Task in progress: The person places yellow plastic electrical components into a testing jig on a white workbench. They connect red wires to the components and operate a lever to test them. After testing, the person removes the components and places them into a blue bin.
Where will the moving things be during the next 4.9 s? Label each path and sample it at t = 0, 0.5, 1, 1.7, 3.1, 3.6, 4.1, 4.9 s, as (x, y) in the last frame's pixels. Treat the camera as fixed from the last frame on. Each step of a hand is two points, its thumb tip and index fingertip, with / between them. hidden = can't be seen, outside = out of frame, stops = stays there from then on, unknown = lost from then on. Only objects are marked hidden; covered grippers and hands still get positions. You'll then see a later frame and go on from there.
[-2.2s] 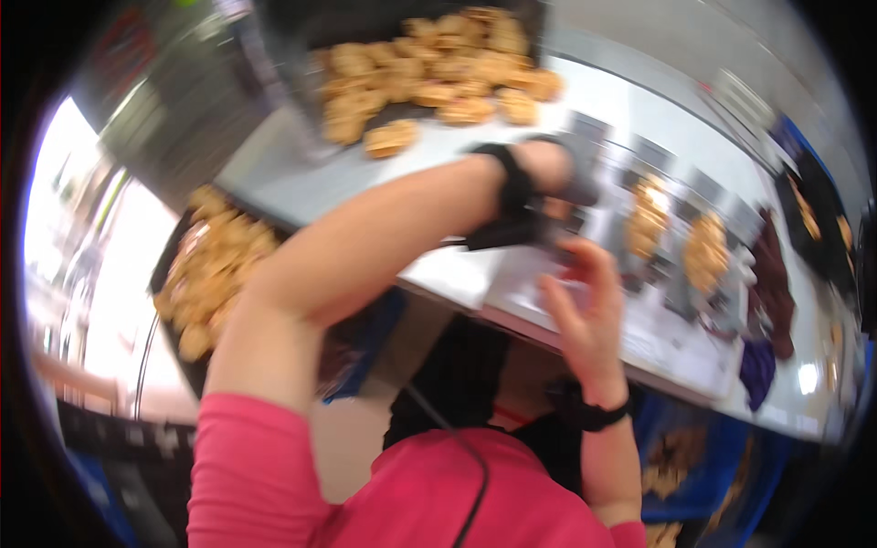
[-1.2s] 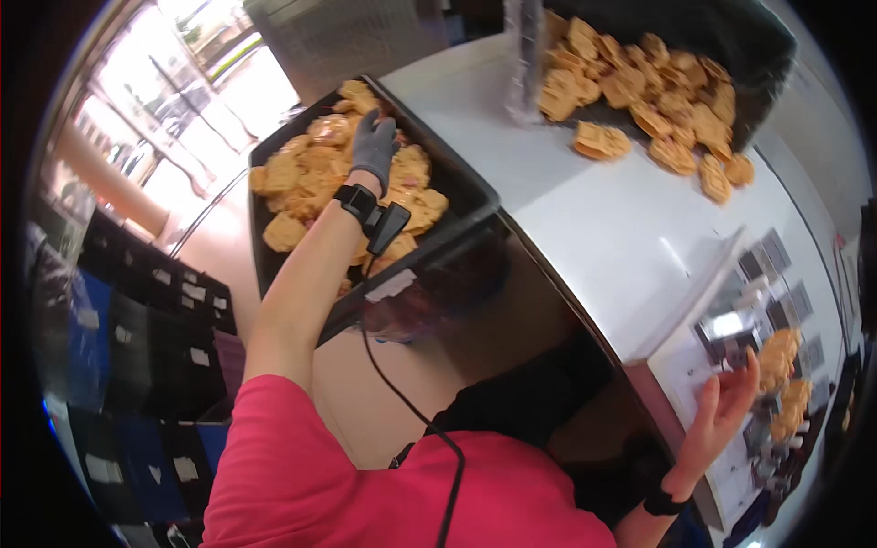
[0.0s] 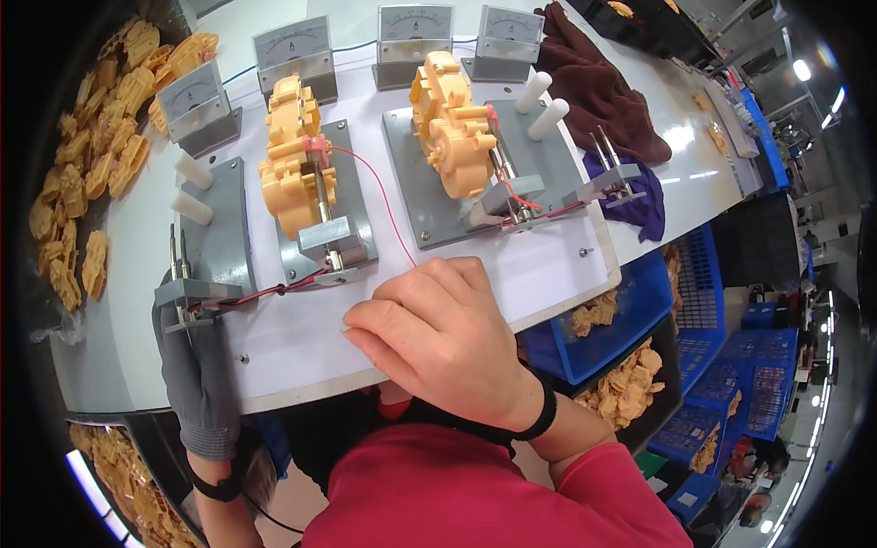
left hand: (197, 324)/(194, 294) (200, 323)/(194, 285) (202, 323)/(186, 276) (205, 316)/(186, 265) (205, 315)/(186, 267) unknown
right hand: (364, 332)/(363, 322) (371, 328)/(363, 319) (376, 322)/(366, 317) (386, 318)/(378, 310) stops

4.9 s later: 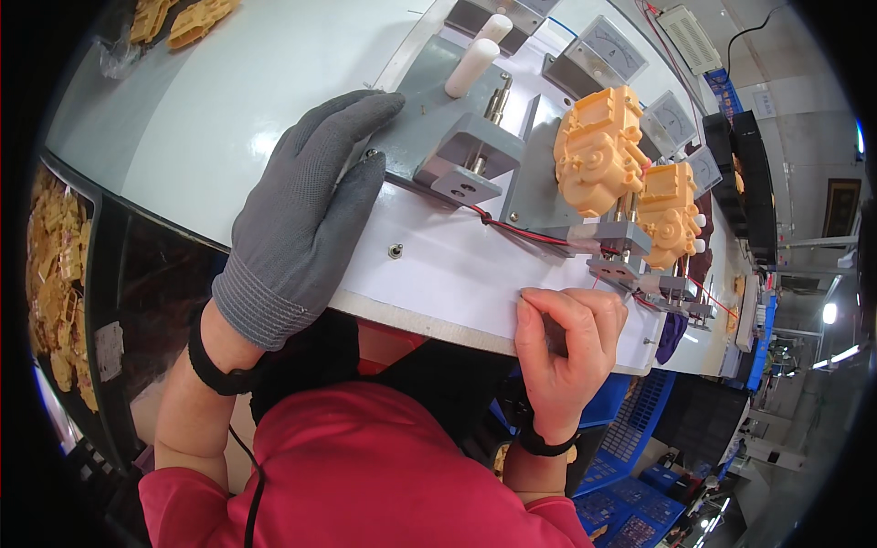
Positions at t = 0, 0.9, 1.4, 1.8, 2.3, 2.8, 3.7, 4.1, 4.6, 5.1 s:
left hand: (365, 164)/(387, 103) (355, 167)/(376, 102) (343, 163)/(363, 102) (319, 158)/(331, 113) (328, 151)/(339, 107) (331, 156)/(345, 105) (336, 155)/(349, 100) (339, 156)/(352, 99) (342, 156)/(357, 100) (345, 159)/(363, 101)

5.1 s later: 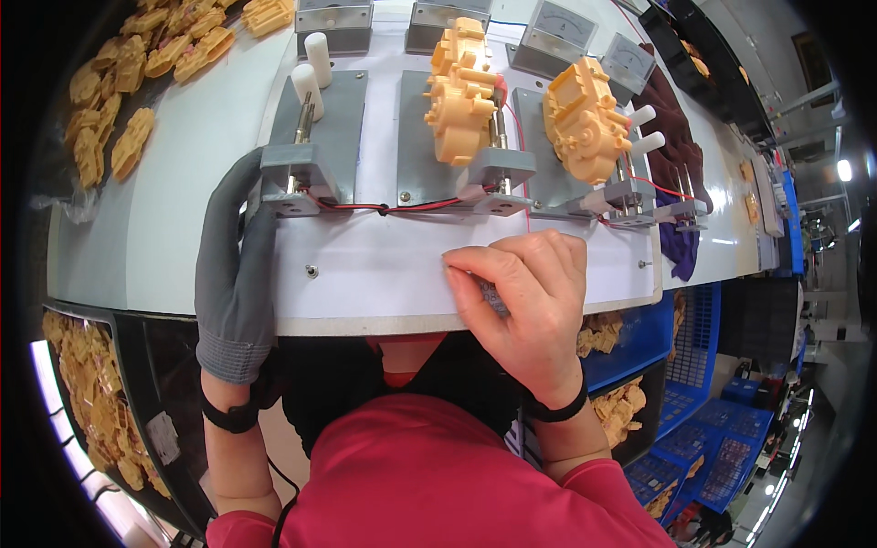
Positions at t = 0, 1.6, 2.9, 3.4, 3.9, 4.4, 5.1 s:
yellow plastic gearbox component: (462, 93) (462, 93) (462, 93) (462, 93) (462, 93) (462, 93) (628, 153)
left hand: (259, 216)/(258, 162) (279, 214)/(267, 156) (279, 213)/(266, 156) unknown

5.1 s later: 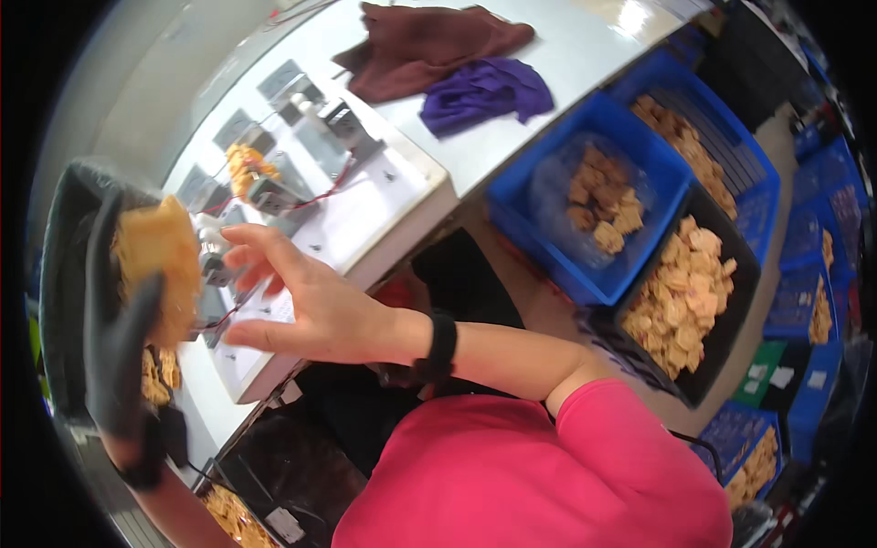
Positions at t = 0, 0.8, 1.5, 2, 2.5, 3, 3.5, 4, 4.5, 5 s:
yellow plastic gearbox component: (159, 267) (564, 233) hidden hidden hidden hidden hidden hidden hidden hidden
yellow plastic gearbox component: (251, 171) (251, 171) (251, 171) (251, 171) (251, 171) (251, 171) (251, 171) (251, 171) (270, 192) (124, 425)
left hand: (151, 286)/(138, 211) (193, 391)/(175, 371) (242, 379)/(221, 354) (247, 381)/(226, 357) (231, 378)/(215, 357) (226, 380)/(211, 360) (236, 376)/(218, 354) (170, 363)/(145, 338) (261, 213)/(279, 181) (133, 434)/(120, 416)
right hand: (236, 347)/(234, 233) (555, 210)/(553, 201) (335, 247)/(334, 241) (342, 245)/(335, 240) (325, 253)/(324, 249) (312, 258)/(315, 253) (328, 258)/(326, 254) (304, 233)/(293, 178) (282, 241)/(278, 216) (343, 195)/(326, 165)

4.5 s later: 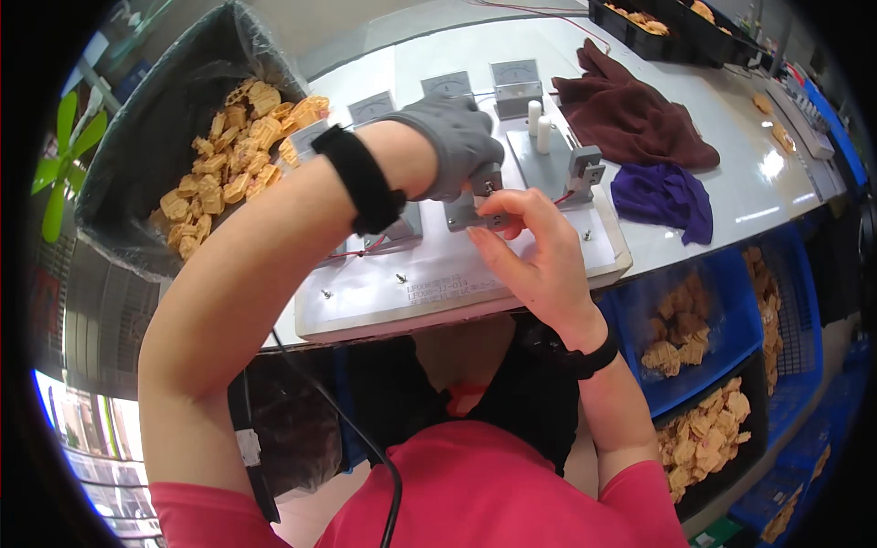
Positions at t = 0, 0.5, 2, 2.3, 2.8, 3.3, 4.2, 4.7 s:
yellow plastic gearbox component: (466, 171) (155, 271) hidden hidden hidden hidden hidden hidden
yellow plastic gearbox component: (229, 247) (229, 247) (247, 215) (245, 218) (275, 196) (278, 178) (301, 197) (301, 197)
yellow plastic gearbox component: (263, 185) (263, 185) (263, 185) (263, 185) (263, 185) (263, 185) (266, 185) (284, 201)
left hand: (447, 184)/(477, 166) (159, 284)/(156, 261) (204, 225)/(226, 207) (215, 234)/(237, 208) (244, 203)/(267, 205) (290, 195)/(269, 154) (270, 205)/(255, 183) (285, 218)/(273, 197)
right hand: (476, 234)/(488, 211) (536, 222)/(538, 187) (333, 296)/(337, 235) (321, 284)/(326, 234) (318, 298)/(317, 265) (309, 303)/(307, 268) (337, 304)/(332, 298) (338, 287)/(336, 276)

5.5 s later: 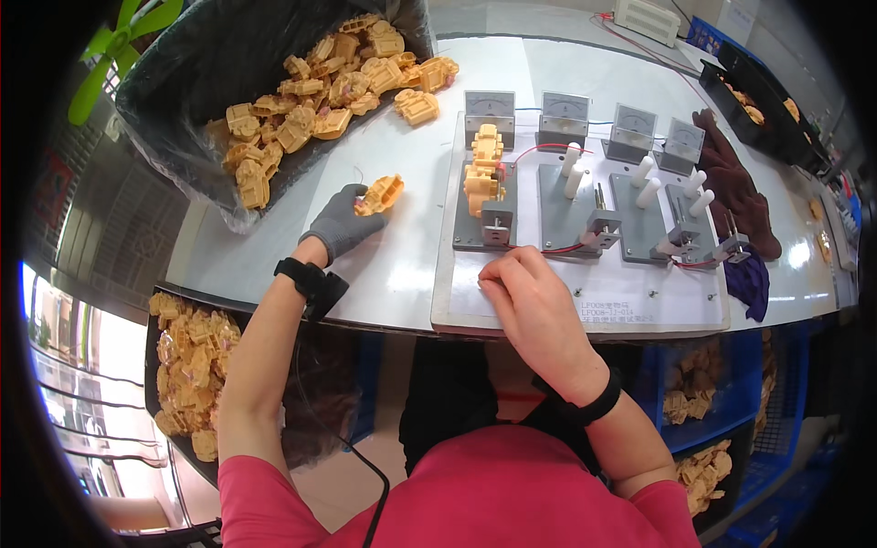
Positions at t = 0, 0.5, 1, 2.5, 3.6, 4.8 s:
yellow plastic gearbox component: (380, 195) (383, 150) (458, 96) (578, 175) stops
yellow plastic gearbox component: hidden hidden hidden hidden (378, 170) (556, 285)
yellow plastic gearbox component: (330, 123) (330, 123) (330, 123) (330, 123) (335, 134) (442, 176)
left hand: (382, 221)/(362, 190) (324, 126)/(408, 132) (401, 54)/(490, 88) (394, 69)/(389, 45) (389, 193)/(370, 157) (566, 365)/(550, 244)
right hand: (489, 284)/(492, 277) (625, 242)/(637, 217) (591, 259)/(597, 228) (595, 266)/(612, 231) (598, 268)/(611, 236) (624, 323)/(582, 286)

